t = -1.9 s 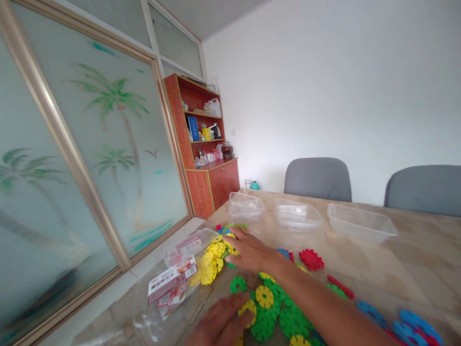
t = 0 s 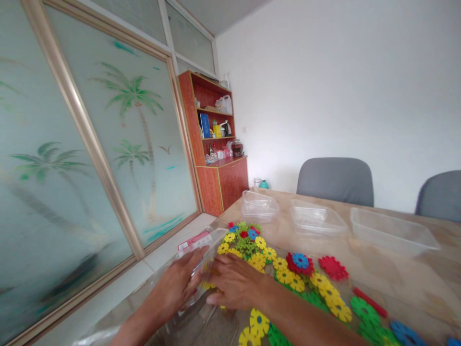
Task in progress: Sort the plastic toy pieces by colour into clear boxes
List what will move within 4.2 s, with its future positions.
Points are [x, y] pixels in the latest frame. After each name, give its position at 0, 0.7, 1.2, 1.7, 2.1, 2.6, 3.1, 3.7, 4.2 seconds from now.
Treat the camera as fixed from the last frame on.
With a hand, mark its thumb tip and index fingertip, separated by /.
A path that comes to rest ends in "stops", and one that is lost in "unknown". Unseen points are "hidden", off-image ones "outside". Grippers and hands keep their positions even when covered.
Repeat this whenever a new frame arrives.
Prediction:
pile of colourful plastic toy pieces: [290, 288] [294, 289] [294, 298] [291, 289] [298, 294] [301, 287] [301, 288] [323, 311] [366, 329]
clear lid with red and white label: [191, 267] [188, 276] [186, 286] [187, 287] [185, 290] [178, 306] [178, 306] [178, 306] hidden
clear lid with red and white label: [193, 300] [219, 307] [221, 314] stops
left hand: [203, 266]/[211, 246] [211, 286]/[216, 260] [211, 309]/[212, 271] [207, 324]/[208, 277] [198, 308]/[202, 277] [227, 237]/[231, 226] unknown
right hand: [207, 301]/[206, 283] [235, 298]/[234, 288] [259, 307]/[252, 304] [277, 323]/[280, 330] outside [243, 329]/[245, 320] [252, 316]/[245, 311] [373, 309]/[379, 315] [367, 261]/[364, 271]

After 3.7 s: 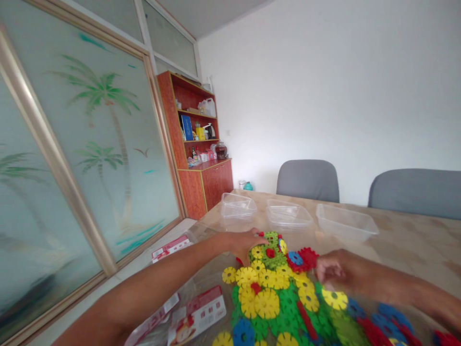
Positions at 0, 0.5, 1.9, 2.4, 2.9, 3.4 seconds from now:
pile of colourful plastic toy pieces: [288, 298] [320, 308] [315, 299] [319, 298] stops
clear lid with red and white label: [171, 249] [171, 249] [171, 249] [171, 251] [185, 246] hidden
clear lid with red and white label: [153, 317] hidden [141, 319] stops
clear lid with red and white label: [197, 316] [197, 316] [203, 299] [200, 304] stops
left hand: [250, 277]/[269, 247] [296, 311]/[321, 288] outside/[217, 303] [195, 237]/[199, 228] [197, 237]/[203, 229] [201, 252]/[211, 251]
right hand: [323, 289]/[329, 293] [323, 249]/[321, 258] outside [274, 282]/[270, 275] [293, 287]/[284, 275] [285, 299]/[281, 293]

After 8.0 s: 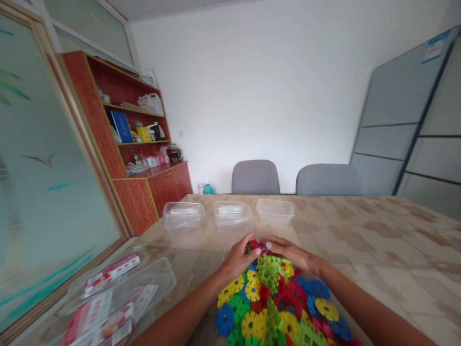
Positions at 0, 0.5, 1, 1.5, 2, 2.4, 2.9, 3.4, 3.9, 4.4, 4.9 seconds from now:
pile of colourful plastic toy pieces: [274, 298] outside [279, 342] [274, 325] [279, 329] [274, 310] stops
frosted clear plastic box: [275, 211] [275, 211] [275, 211] [275, 211] [275, 211] [275, 211] [275, 212] [298, 224] [327, 236] [340, 238] [339, 239]
clear plastic box: [233, 210] [233, 210] [233, 210] [233, 210] [233, 210] [233, 210] [233, 212] [238, 218] [272, 221] [280, 220] [265, 205]
clear plastic box: [233, 217] [233, 217] [233, 217] [233, 217] [233, 217] [233, 217] [233, 219] [237, 226] [273, 232] [289, 244] [289, 244]
left hand: [259, 251]/[255, 236] outside/[290, 296] [245, 334]/[250, 296] [239, 271]/[243, 255] [241, 266]/[248, 257] [229, 251]/[239, 239] [219, 225]/[229, 217] [235, 231]/[235, 227] [269, 231]/[269, 227] [272, 220]/[272, 219] [261, 204]/[260, 199]
right hand: [267, 244]/[258, 241] outside/[341, 338] outside [289, 270]/[285, 239] [316, 269]/[303, 261] [311, 261]/[300, 253] [286, 225]/[285, 218] [309, 232]/[309, 230] [332, 244]/[330, 247] [319, 237]/[312, 238] [304, 246]/[292, 245]

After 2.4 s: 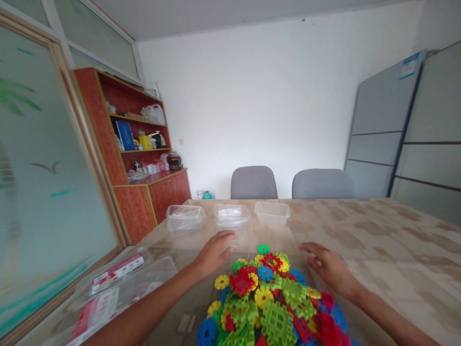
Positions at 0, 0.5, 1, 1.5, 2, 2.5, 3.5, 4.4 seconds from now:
frosted clear plastic box: [272, 213] [272, 213] [293, 222] [319, 232] [329, 232] stops
clear plastic box: [232, 213] [233, 213] [237, 218] [269, 221] [276, 218] [262, 206] [274, 214] [279, 216]
clear plastic box: [232, 219] [233, 219] [237, 224] [269, 226] [281, 229] stops
left hand: [230, 248]/[238, 238] [219, 226]/[229, 219] [235, 231]/[234, 228] [267, 231]/[267, 227] [269, 219]/[269, 218] [259, 206]/[258, 202] [258, 259]/[264, 260] [272, 220]/[271, 215]
right hand: [305, 256]/[296, 250] [282, 225]/[282, 218] [304, 230]/[304, 228] [324, 240]/[323, 243] [312, 233]/[306, 235] [299, 243]/[289, 243] [300, 245]/[292, 247] [330, 246]/[323, 247]

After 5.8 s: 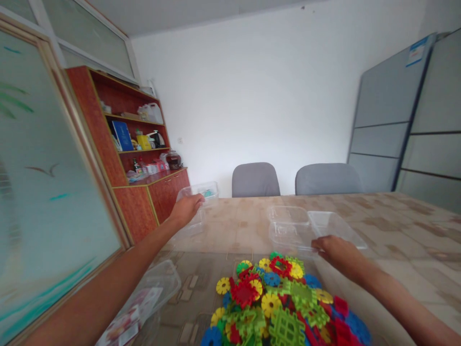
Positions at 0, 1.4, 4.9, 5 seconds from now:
pile of colourful plastic toy pieces: [279, 306] [279, 306] [279, 306] [284, 321]
clear plastic box: [198, 196] [249, 236] stops
clear plastic box: [189, 225] hidden [245, 220] [245, 220]
right hand: [323, 249]/[316, 256] [318, 244]/[311, 247] [350, 243]/[342, 237] [345, 250]/[334, 245]

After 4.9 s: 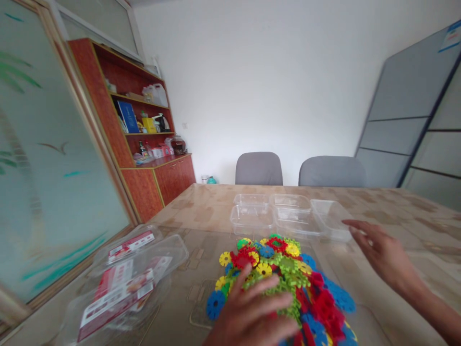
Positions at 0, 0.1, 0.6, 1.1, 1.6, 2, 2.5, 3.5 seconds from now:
pile of colourful plastic toy pieces: [281, 286] [281, 288] [277, 295] [275, 292] [273, 295] [271, 294] [275, 288] [275, 288]
right hand: [349, 230]/[341, 226] [343, 236]/[333, 232] [314, 270]/[301, 259] [297, 255]/[286, 247] [284, 253]/[272, 248] [267, 249]/[266, 254] [287, 210]/[283, 203] [288, 220]/[286, 216]

